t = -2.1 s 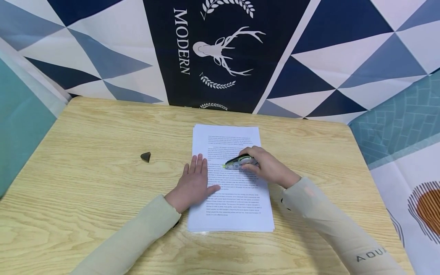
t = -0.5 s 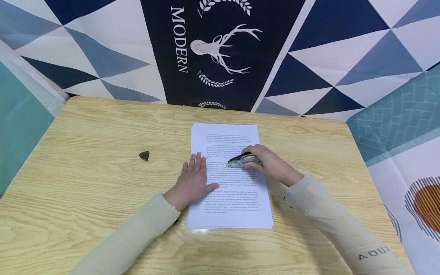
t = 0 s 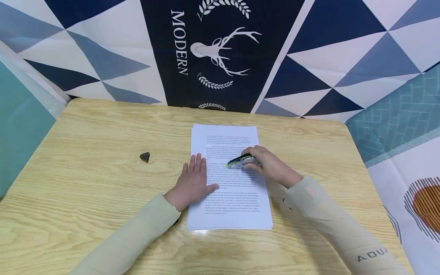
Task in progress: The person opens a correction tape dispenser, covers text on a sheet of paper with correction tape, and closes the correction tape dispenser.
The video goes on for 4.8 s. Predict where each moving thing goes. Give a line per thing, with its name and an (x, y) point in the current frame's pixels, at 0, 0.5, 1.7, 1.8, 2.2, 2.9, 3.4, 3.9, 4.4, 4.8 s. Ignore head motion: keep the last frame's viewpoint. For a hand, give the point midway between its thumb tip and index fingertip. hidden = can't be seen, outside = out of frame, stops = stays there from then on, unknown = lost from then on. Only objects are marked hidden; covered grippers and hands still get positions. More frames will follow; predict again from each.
green and black correction tape dispenser: (243, 161) (243, 163) (260, 163) (260, 163) (265, 164) (269, 166) (267, 168) (267, 168) (265, 169) (263, 169)
small dark dispenser cap: (145, 157) (145, 157) (145, 157) (145, 157) (145, 158) (145, 160) (145, 159) (146, 161) (156, 159) (164, 160)
right hand: (249, 162) (250, 163) (266, 162) (268, 162) (272, 162) (276, 165) (275, 167) (275, 167) (273, 167) (271, 167)

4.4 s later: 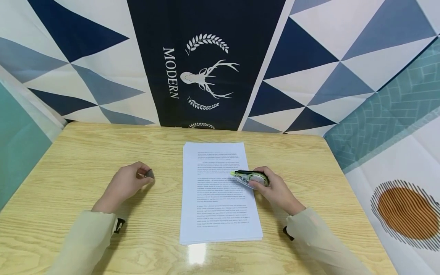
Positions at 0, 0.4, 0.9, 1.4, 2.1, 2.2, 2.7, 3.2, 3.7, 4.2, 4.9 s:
green and black correction tape dispenser: (251, 179) (249, 179) (245, 179) (236, 180) (231, 181) (230, 181) (229, 181) (228, 181) (228, 182) stops
small dark dispenser cap: (150, 174) (157, 175) (177, 174) (196, 176) (203, 179) (203, 179) (204, 178) (205, 179) (205, 180) stops
left hand: (158, 176) (167, 177) (187, 177) (206, 178) (214, 181) (214, 181) (215, 181) (215, 182) (216, 182) (218, 183) (220, 184)
right hand: (258, 177) (256, 177) (251, 177) (243, 179) (237, 181) (237, 181) (235, 181) (234, 181) (234, 182) stops

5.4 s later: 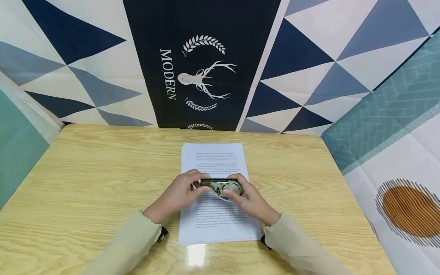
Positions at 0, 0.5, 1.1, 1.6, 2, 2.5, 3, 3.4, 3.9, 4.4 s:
green and black correction tape dispenser: (223, 188) (220, 188) (231, 184) (256, 173) (265, 173) (265, 176) stops
small dark dispenser cap: (205, 183) (201, 178) (213, 170) (246, 157) (257, 159) (258, 162) stops
left hand: (218, 185) (214, 181) (209, 176) stops
right hand: (230, 185) (230, 183) (243, 177) (270, 170) (280, 170) (281, 173) stops

